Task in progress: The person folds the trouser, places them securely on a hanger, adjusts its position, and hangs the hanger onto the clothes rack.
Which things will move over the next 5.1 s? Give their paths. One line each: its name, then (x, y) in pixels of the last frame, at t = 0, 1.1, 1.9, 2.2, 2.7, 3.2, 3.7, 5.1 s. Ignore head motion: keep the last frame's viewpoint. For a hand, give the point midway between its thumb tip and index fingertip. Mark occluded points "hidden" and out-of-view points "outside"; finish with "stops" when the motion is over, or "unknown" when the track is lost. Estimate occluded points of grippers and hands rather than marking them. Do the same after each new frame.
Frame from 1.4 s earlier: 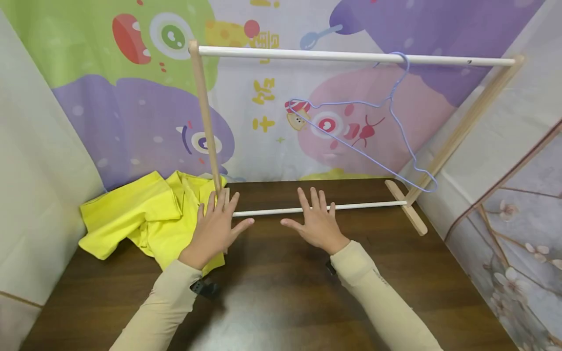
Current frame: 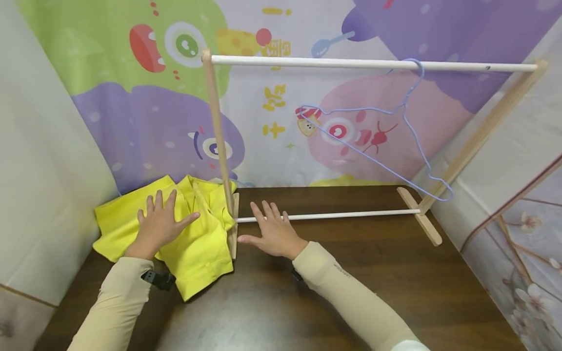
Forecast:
yellow trousers: (183, 234) (183, 234) (171, 230) (172, 231) (175, 234) (170, 262) (171, 268) (171, 287)
left hand: (189, 201) (180, 209) (176, 213) (174, 214) (168, 218) (161, 243) (161, 251) (173, 257)

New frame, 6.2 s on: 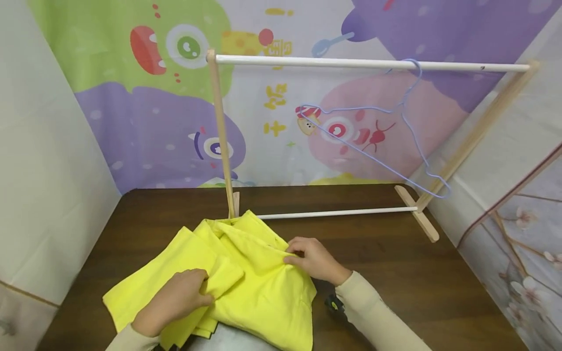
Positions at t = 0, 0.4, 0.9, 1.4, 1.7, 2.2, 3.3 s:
yellow trousers: (228, 283) (240, 280) (274, 277) (277, 275) (277, 277) (278, 276) (268, 278)
left hand: (211, 288) (213, 279) (246, 267) (259, 277) (262, 279) (261, 279) (218, 244)
right hand: (280, 257) (291, 253) (321, 238) (320, 235) (312, 242) (313, 240) (321, 240)

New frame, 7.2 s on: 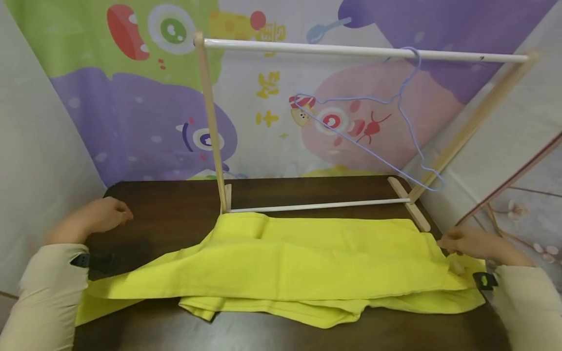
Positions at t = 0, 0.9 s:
right hand: (426, 244) (321, 216)

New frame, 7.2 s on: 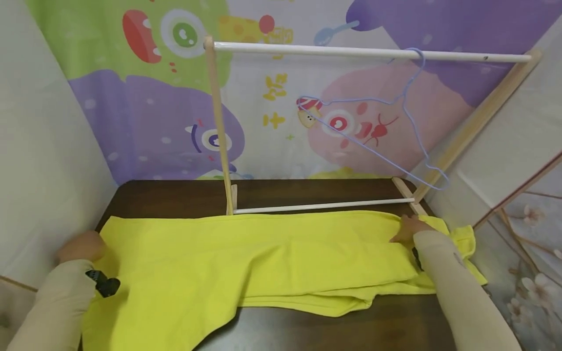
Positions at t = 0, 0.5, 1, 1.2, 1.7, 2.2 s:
right hand: (387, 225) (378, 226) (388, 229) (388, 230) (384, 230) (372, 242)

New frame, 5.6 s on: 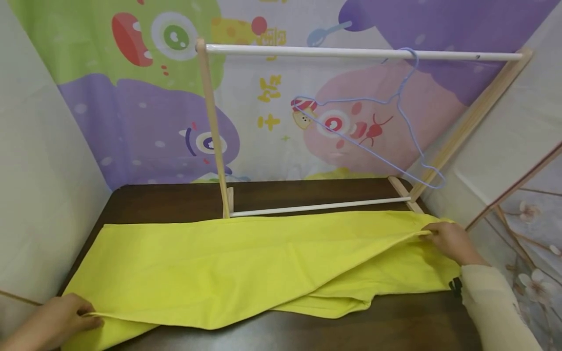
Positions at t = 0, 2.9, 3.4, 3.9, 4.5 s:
yellow trousers: (263, 268) (269, 282) (268, 274) (266, 264) (270, 259)
right hand: (410, 231) (488, 229) (467, 222) (441, 206) (396, 206)

